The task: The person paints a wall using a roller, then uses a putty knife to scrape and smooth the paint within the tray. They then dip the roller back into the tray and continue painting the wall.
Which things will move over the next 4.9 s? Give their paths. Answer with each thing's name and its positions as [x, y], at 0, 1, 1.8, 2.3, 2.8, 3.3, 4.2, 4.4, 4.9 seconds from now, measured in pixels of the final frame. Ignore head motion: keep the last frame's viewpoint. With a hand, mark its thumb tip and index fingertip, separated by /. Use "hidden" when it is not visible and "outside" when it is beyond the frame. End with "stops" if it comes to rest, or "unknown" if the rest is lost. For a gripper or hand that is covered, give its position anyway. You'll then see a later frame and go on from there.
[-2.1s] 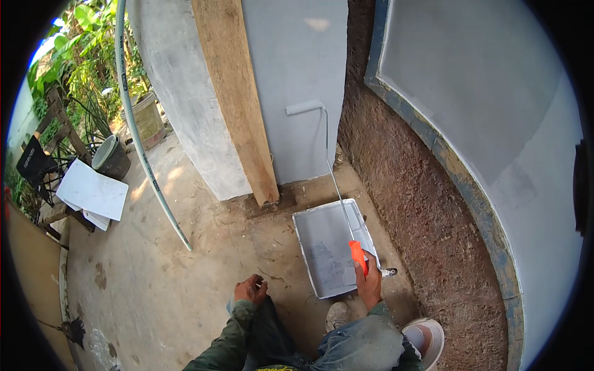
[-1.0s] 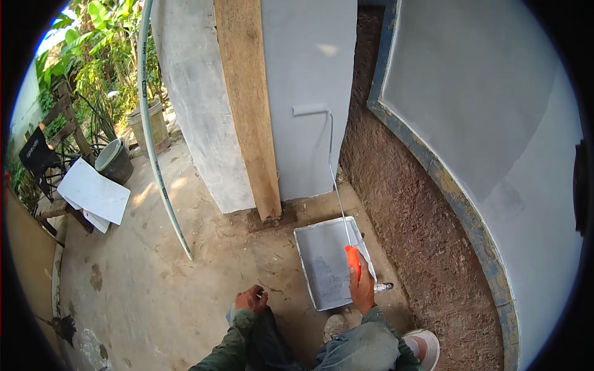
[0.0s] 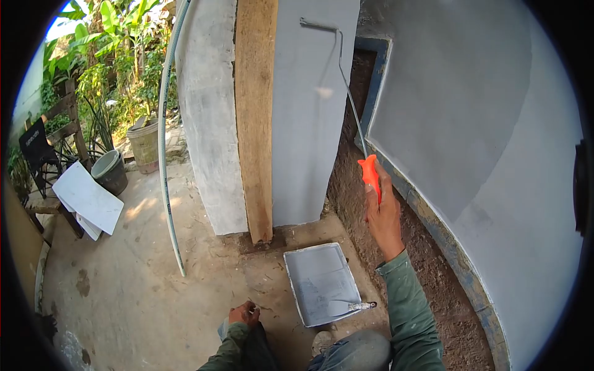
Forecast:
paint roller with orange handle: [369, 167] [382, 117] [394, 87] [395, 16] outside [387, 29] outside outside [357, 42]
right hand: [371, 188]/[377, 166] [385, 140]/[390, 120] [396, 106]/[399, 87] [401, 29]/[401, 19] outside [394, 41]/[395, 30] outside outside [362, 59]/[368, 43]

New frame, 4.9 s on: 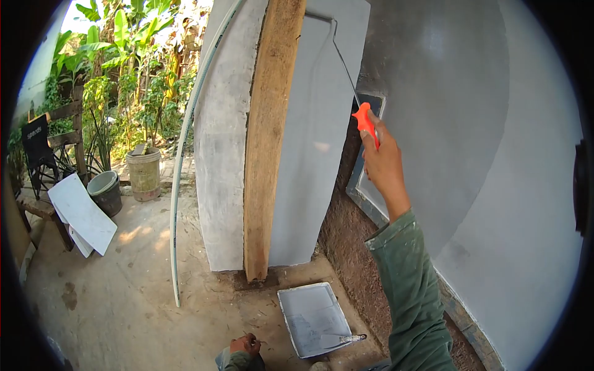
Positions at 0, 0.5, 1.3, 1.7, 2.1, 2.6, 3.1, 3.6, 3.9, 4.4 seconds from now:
paint roller with orange handle: [363, 115] [377, 139] [368, 100] [353, 169] [337, 232] [319, 284] [328, 248] [313, 305] [312, 310] [328, 237]
right hand: [366, 132]/[371, 115] [379, 158]/[384, 138] [370, 115]/[373, 101] [355, 187]/[361, 167] [337, 250]/[346, 229] [319, 300]/[325, 285] [327, 266]/[336, 247] [313, 315]/[321, 302] [312, 319]/[319, 307] [327, 251]/[334, 235]

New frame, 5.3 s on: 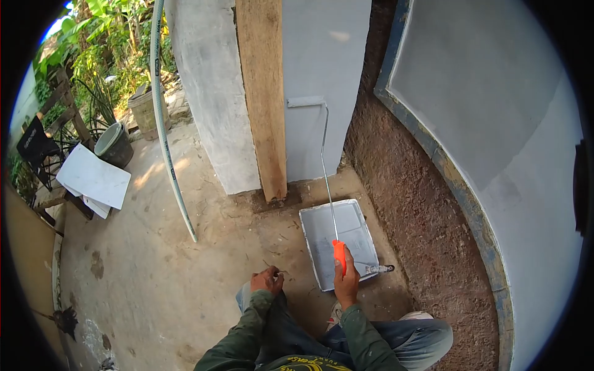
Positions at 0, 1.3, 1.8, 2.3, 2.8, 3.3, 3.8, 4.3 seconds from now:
paint roller with orange handle: [339, 249] [359, 235] [390, 197] [425, 118] [441, 24] outside [446, 22] [429, 132]
right hand: [338, 261]/[346, 246] [357, 247]/[365, 234] [390, 209]/[396, 195] [425, 133]/[430, 119] [446, 34]/[445, 29] outside [452, 33]/[451, 27] [432, 147]/[434, 132]

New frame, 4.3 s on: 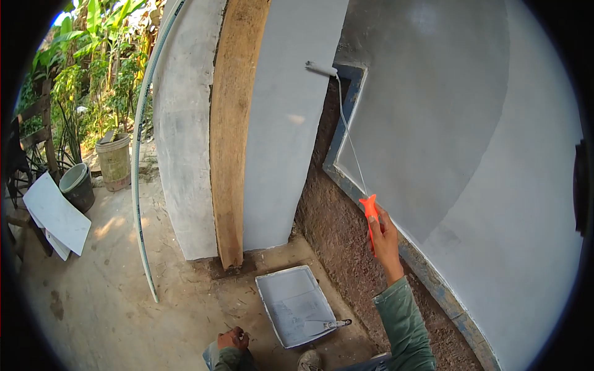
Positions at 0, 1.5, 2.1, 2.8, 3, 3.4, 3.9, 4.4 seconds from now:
paint roller with orange handle: [369, 205] [378, 89] [350, 228] [338, 299] [364, 304] [395, 316] [399, 280] [323, 204]
right hand: [372, 217]/[374, 204] [383, 104]/[384, 93] [351, 245]/[355, 227] [340, 314]/[342, 298] [366, 318]/[370, 300] [403, 331]/[404, 313] [412, 282]/[405, 270] [327, 197]/[329, 198]

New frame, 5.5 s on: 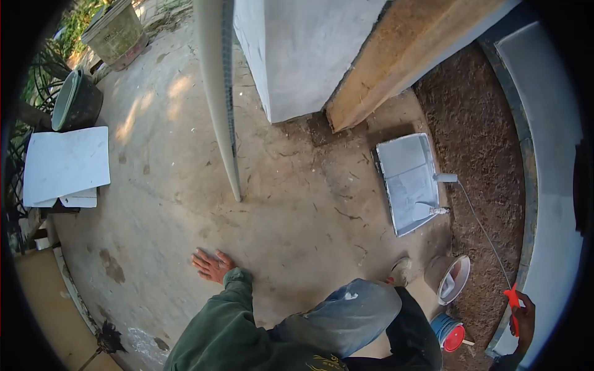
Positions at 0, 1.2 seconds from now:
paint roller with orange handle: [512, 296] [448, 290]
left hand: [216, 251]/[196, 250] [204, 139]/[174, 111]
right hand: [514, 307]/[516, 293] [447, 299]/[448, 286]

